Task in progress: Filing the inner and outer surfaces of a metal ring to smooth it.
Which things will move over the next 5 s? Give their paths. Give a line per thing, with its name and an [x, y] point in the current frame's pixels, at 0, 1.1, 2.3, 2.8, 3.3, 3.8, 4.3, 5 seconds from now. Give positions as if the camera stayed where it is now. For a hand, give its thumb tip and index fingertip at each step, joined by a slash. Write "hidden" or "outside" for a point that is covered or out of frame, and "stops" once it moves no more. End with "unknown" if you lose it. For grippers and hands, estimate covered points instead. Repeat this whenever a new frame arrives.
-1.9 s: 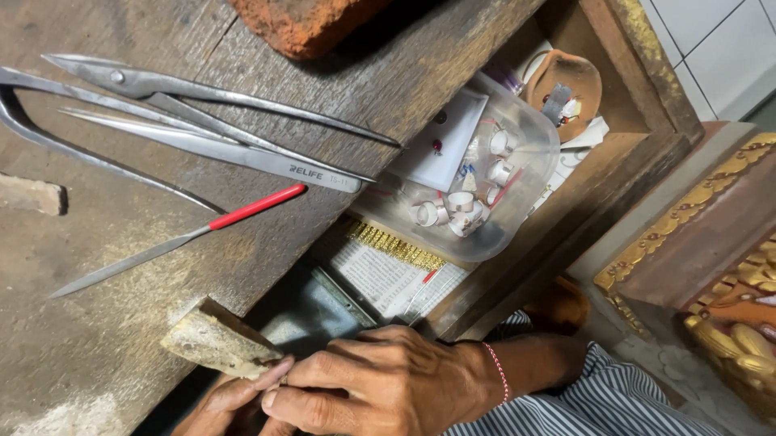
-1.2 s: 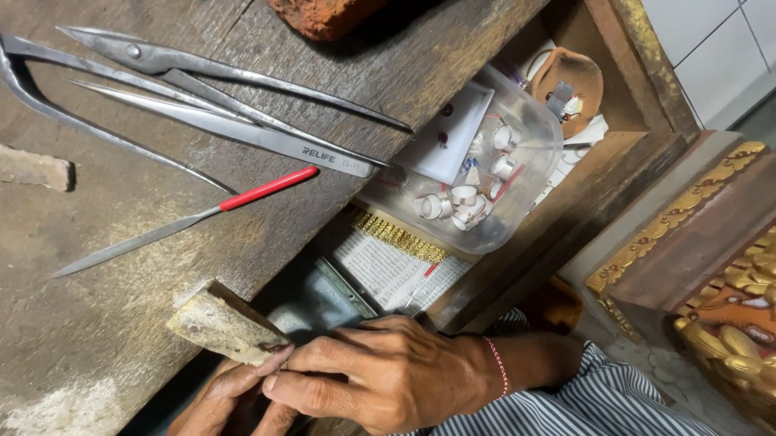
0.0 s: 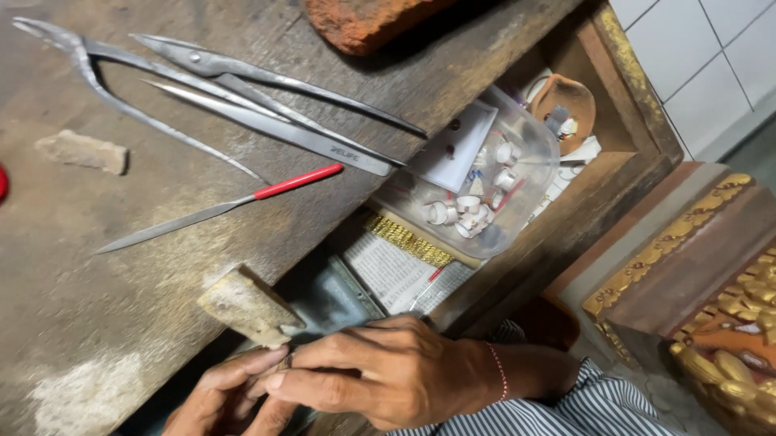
red-handled needle file: [223, 207] [223, 214] [350, 213] [347, 209] [328, 213] [330, 218] [331, 216] [335, 214]
silver metal ring: [285, 362] [245, 401] [245, 385] [258, 374] [259, 379] [248, 375] [250, 367] [255, 376]
left hand: [298, 384]/[282, 353] [255, 410]/[254, 380] [262, 412]/[243, 366] [273, 402]/[259, 355] [272, 410]/[267, 352] [239, 403]/[258, 341] [250, 400]/[261, 338] [261, 397]/[263, 354]
right hand: [313, 395]/[276, 386] [236, 245]/[209, 251] [328, 257]/[347, 242] [350, 237]/[336, 234] [337, 247]/[316, 234] [327, 258]/[319, 231] [329, 251]/[323, 226] [333, 249]/[327, 224]

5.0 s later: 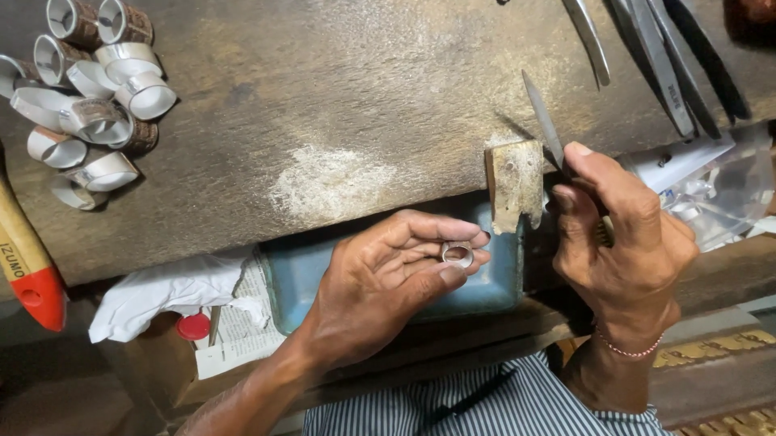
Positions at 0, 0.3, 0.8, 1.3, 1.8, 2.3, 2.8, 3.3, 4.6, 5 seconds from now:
red-handled needle file: [559, 156] [559, 155] [560, 153] [559, 154] [560, 154] [558, 156] [559, 162] [561, 162] [557, 160] [564, 195]
silver metal ring: [457, 254] [446, 255] [459, 252] [457, 246] [461, 250] [459, 255] [450, 257] [443, 265] [295, 175] [305, 180]
left hand: [464, 274]/[469, 240] [462, 273]/[467, 248] [467, 281]/[472, 236] [453, 266]/[474, 225] [456, 268]/[469, 233] [467, 279]/[468, 240] [460, 285]/[466, 239] [449, 305]/[458, 239] [314, 217]/[259, 133] [253, 221]/[310, 167]
right hand: [564, 183]/[589, 156] [567, 183]/[588, 156] [565, 182]/[588, 155] [562, 183]/[587, 155] [564, 182]/[589, 155] [563, 181]/[587, 155] [559, 185]/[588, 155] [555, 189]/[585, 151] [558, 182]/[574, 144] [585, 206]/[580, 182]

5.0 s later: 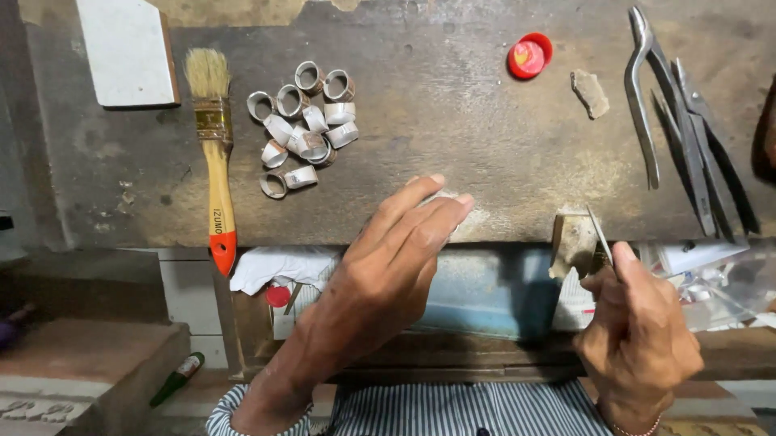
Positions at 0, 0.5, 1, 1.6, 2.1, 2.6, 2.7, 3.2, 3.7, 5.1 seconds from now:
red-handled needle file: [610, 257] [494, 244] [496, 245] [490, 244] [491, 246] [483, 244] [483, 247] [480, 254] [476, 227] [473, 241]
left hand: [414, 231]/[466, 208] [465, 227]/[452, 209] [471, 230]/[456, 207] [464, 228]/[455, 213] [465, 234]/[447, 214] [463, 231]/[449, 214] [461, 229]/[447, 216] [452, 229]/[444, 219] [456, 227]/[441, 220] [443, 227]/[434, 223]
right hand: [623, 268]/[624, 251] [511, 287]/[505, 253] [519, 298]/[510, 254] [513, 292]/[507, 250] [513, 289]/[507, 252] [509, 283]/[495, 251] [510, 287]/[494, 255] [510, 295]/[492, 257] [504, 267]/[491, 236] [508, 285]/[484, 243]

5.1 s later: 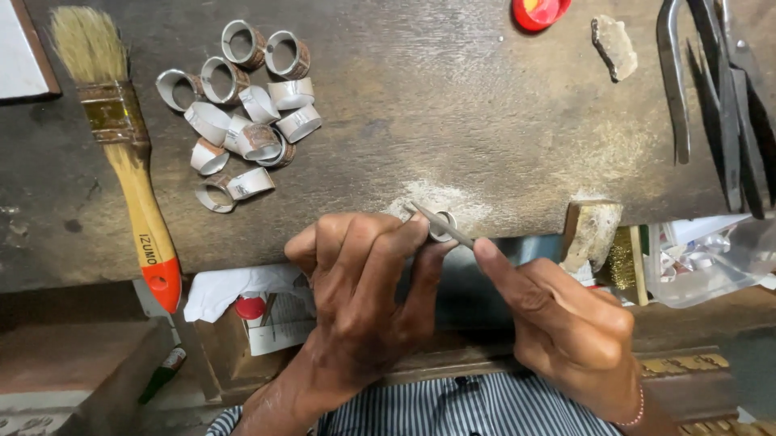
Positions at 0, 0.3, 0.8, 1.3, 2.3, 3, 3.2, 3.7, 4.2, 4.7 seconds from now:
red-handled needle file: [468, 243] [469, 229] [455, 229] [475, 254] [479, 256] [475, 257] [449, 225] stops
right hand: [511, 291]/[484, 248] [518, 269]/[489, 240] [496, 271]/[474, 241] [506, 297]/[494, 261] [502, 300]/[494, 259] [509, 305]/[490, 266] [495, 261]/[466, 234] [501, 269]/[473, 241] [508, 272]/[477, 241] [514, 271]/[475, 238]

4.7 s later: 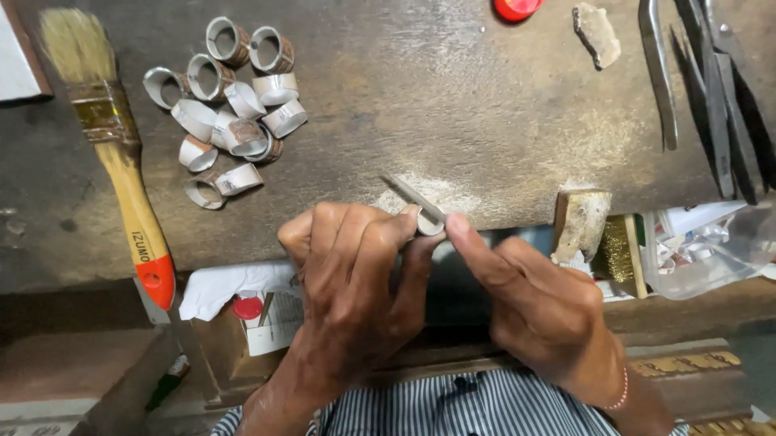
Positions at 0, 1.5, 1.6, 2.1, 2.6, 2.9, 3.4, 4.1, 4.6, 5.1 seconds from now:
red-handled needle file: [440, 217] [435, 210] [432, 210] [447, 207] [461, 219] [440, 212] [447, 214] [474, 246] [480, 253] [483, 253]
left hand: [426, 234]/[413, 228] [427, 230]/[415, 230] [427, 235]/[411, 237] [430, 229]/[412, 238] [432, 235]/[414, 234] [432, 236]/[420, 229] [433, 228]/[417, 234] [450, 234]/[428, 222] [449, 233]/[427, 227] [447, 234]/[431, 228]
right hand: [503, 261]/[461, 228] [503, 255]/[455, 222] [480, 256]/[451, 220] [481, 261]/[467, 214] [507, 268]/[478, 230] [478, 262]/[455, 224] [485, 261]/[465, 223] [503, 290]/[491, 256] [527, 290]/[501, 263] [523, 290]/[507, 266]

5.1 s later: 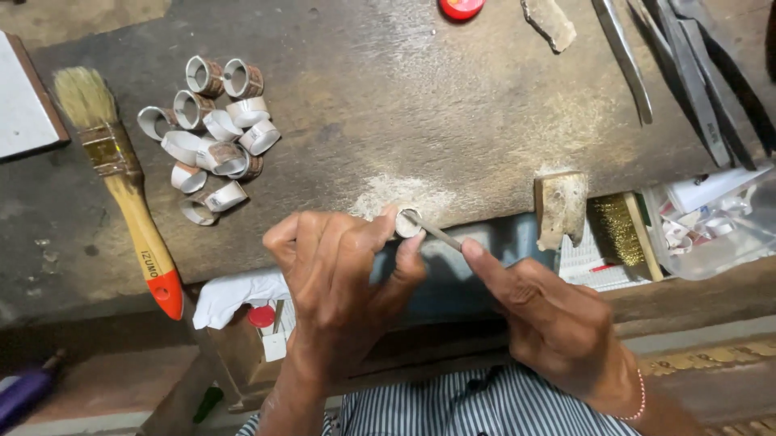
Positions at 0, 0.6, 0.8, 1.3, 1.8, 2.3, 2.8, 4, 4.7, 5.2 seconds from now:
red-handled needle file: [458, 246] [442, 233] [430, 217] [423, 216] [418, 212] [414, 217] [425, 214] [425, 217] [451, 249] [451, 254]
right hand: [504, 279]/[478, 256] [490, 269]/[459, 243] [479, 256]/[446, 222] [461, 262]/[438, 219] [461, 255]/[435, 217] [465, 254]/[430, 221] [469, 253]/[439, 218] [466, 262]/[441, 221] [496, 284]/[471, 257] [495, 292]/[471, 263]

